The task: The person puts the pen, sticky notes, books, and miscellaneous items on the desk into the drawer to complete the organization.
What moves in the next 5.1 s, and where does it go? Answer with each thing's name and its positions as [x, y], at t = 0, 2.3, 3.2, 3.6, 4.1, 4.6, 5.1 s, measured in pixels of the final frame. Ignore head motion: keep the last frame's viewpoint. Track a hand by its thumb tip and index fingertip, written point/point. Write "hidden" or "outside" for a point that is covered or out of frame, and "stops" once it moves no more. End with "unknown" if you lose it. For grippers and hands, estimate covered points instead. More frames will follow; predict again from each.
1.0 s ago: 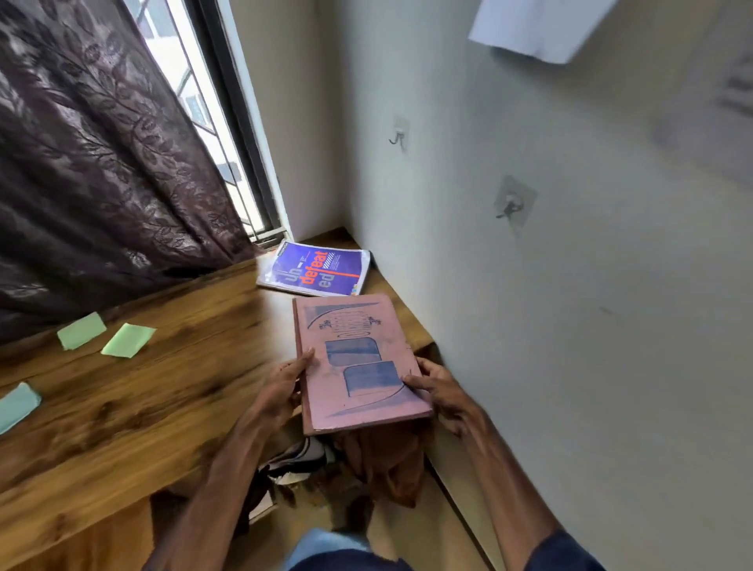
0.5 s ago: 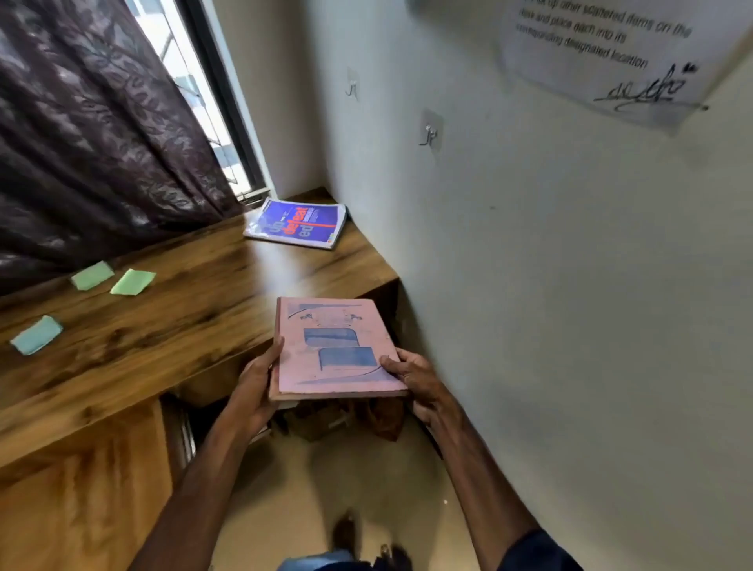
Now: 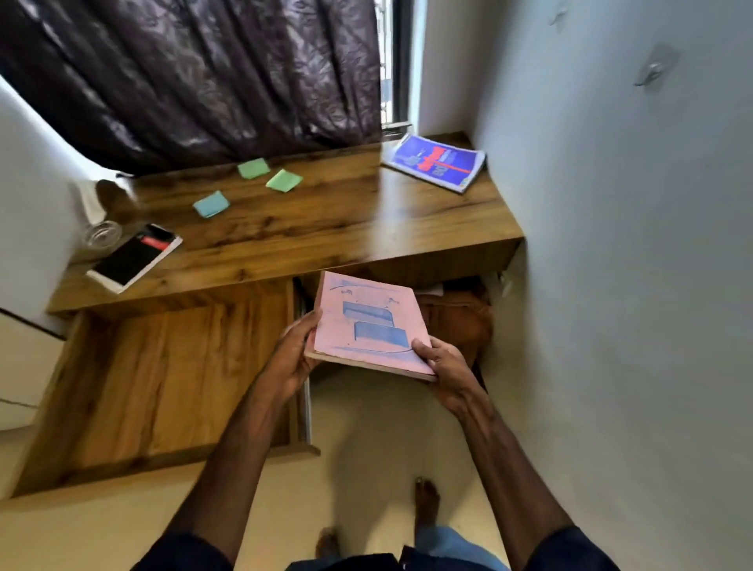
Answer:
pink notebook: [371, 324] [171, 367] [160, 362] [156, 356] stops
left hand: [325, 314]/[333, 312] [102, 407]/[106, 415] [112, 414]/[115, 412] [121, 435]/[121, 422] [128, 427]/[133, 417] [282, 418]/[285, 422] [405, 385]/[407, 388]
right hand: [411, 345]/[407, 343] [158, 388]/[172, 383] [128, 398]/[153, 375] [115, 420]/[140, 392] [176, 418]/[194, 403] [292, 402]/[297, 394] [436, 404]/[434, 396]

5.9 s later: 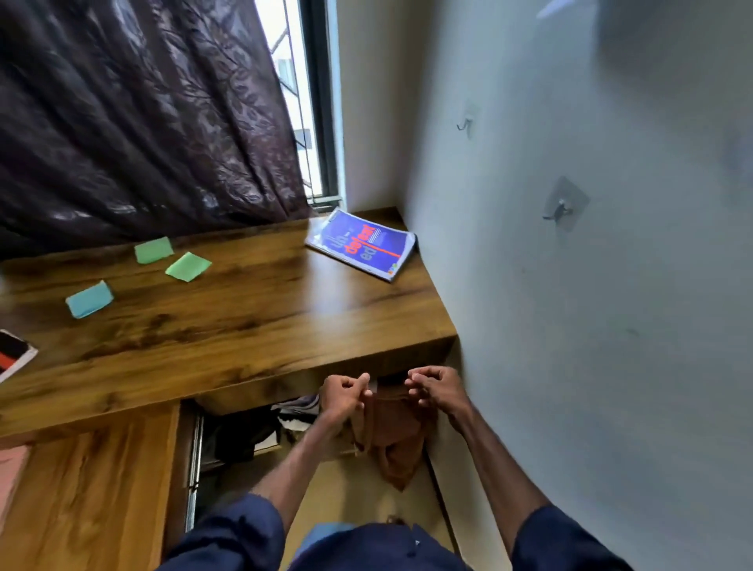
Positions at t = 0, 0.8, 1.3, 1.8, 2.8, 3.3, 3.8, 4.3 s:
purple 'undefeated' notebook: [361, 243] [361, 243] [361, 248] [361, 266] [334, 317] [332, 400] [256, 481] [121, 540]
left hand: [368, 376]/[368, 395] [354, 316]/[339, 289] [351, 306]/[343, 273] [352, 280]/[329, 276] [302, 317]/[305, 317] [301, 423]/[297, 416] [204, 528]/[197, 522] outside
right hand: [416, 377]/[411, 378] [383, 282]/[387, 272] [370, 295]/[372, 287] [371, 289]/[388, 270] [350, 329]/[354, 324] [364, 438]/[364, 420] [291, 527]/[293, 503] outside/[139, 570]

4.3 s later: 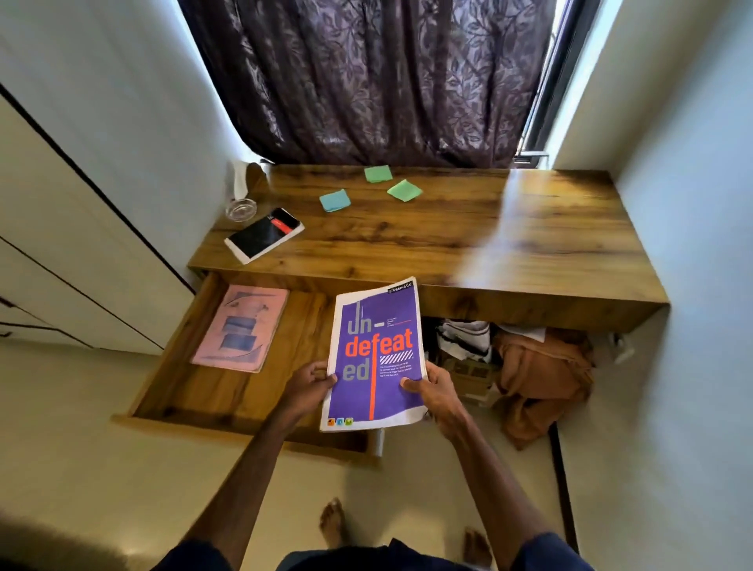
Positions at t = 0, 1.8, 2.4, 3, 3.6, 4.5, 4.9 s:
purple 'undefeated' notebook: [375, 354] [302, 337] stops
black spiral notepad with red stripe: [264, 234] [264, 234] [264, 234] [262, 233] [277, 250] [306, 256] [301, 266]
left hand: [338, 374]/[333, 369] [259, 374]/[263, 362] [259, 370]/[262, 358] [230, 243]/[230, 237] [250, 261]/[238, 236] [265, 248]/[265, 235] [270, 233]/[267, 228]
right hand: [399, 379]/[403, 370] [298, 377]/[314, 369] [295, 357]/[316, 348] [271, 270]/[287, 254] [280, 281]/[293, 261] [310, 254]/[320, 243] [309, 261]/[313, 263]

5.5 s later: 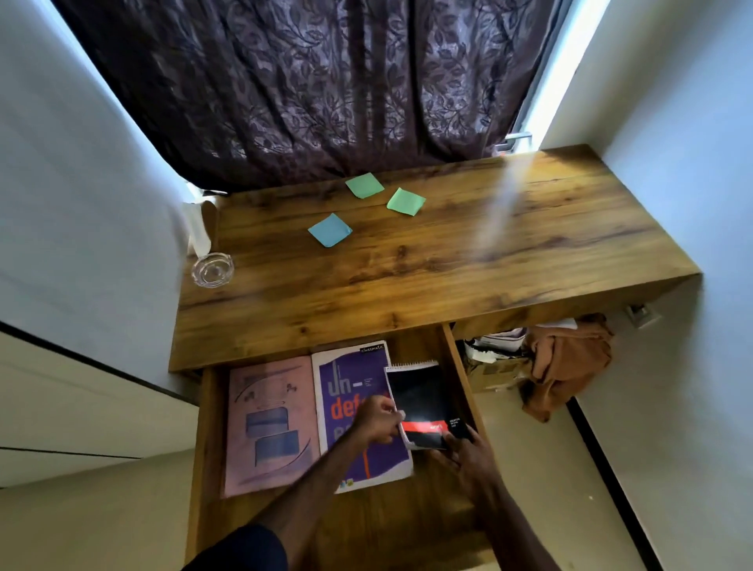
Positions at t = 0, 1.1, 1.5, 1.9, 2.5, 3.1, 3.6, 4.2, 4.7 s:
black spiral notepad with red stripe: [425, 404] [423, 384] [420, 372] stops
left hand: [402, 416]/[398, 413] [383, 473]/[383, 436] [382, 472]/[384, 438] [377, 470]/[377, 446] [396, 482]/[389, 466] [444, 475]/[445, 469] [498, 366]/[500, 367] [444, 283]/[452, 283] [356, 223]/[352, 218]
right hand: [446, 441]/[448, 428] [420, 434]/[427, 440] [424, 435]/[429, 431] [426, 435]/[423, 434] [444, 449]/[438, 449] [493, 451]/[484, 445] [534, 334]/[527, 339] [498, 257]/[489, 260] [409, 198]/[413, 194]

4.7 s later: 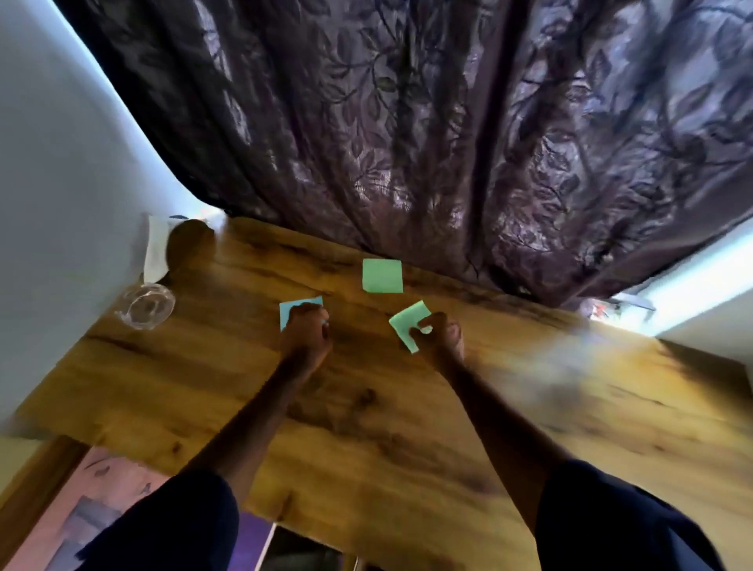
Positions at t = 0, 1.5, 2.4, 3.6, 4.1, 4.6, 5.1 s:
blue sticky note pad: [299, 311] [456, 540] outside outside outside outside outside
green sticky note pad: [412, 325] [598, 541] outside outside outside outside outside
left hand: [325, 332]/[325, 323] [469, 558]/[446, 557] outside outside outside outside outside
right hand: [409, 333]/[422, 327] outside outside outside outside outside outside

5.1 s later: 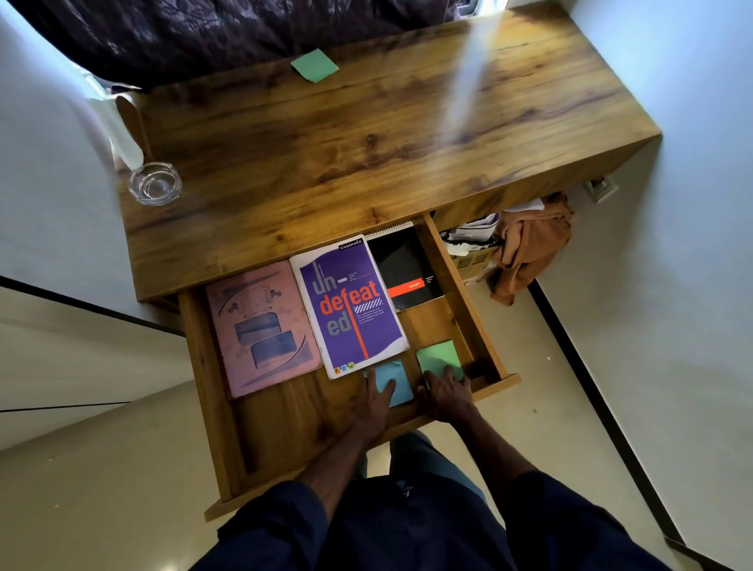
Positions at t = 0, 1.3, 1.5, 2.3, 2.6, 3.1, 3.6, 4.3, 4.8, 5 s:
green sticky note pad: [314, 65] [314, 65] [314, 65] [314, 65] [314, 65] [314, 65] [314, 65] [314, 65] [367, 89] [368, 91]
left hand: [394, 381]/[372, 368] [553, 346]/[558, 336] [604, 332]/[603, 320] [564, 206]/[556, 214] [528, 169]/[524, 183] [483, 111]/[467, 142] [384, 125]/[375, 125] [349, 94]/[329, 82] [382, 116]/[360, 100] [378, 112]/[347, 81]
right hand: [419, 389]/[426, 378] [593, 332]/[581, 326] [637, 327]/[621, 321] [602, 182]/[589, 180] [560, 139]/[546, 139] [510, 106]/[505, 111] [425, 90]/[414, 84] [385, 83]/[376, 72] [405, 91]/[399, 79] [399, 83]/[396, 77]

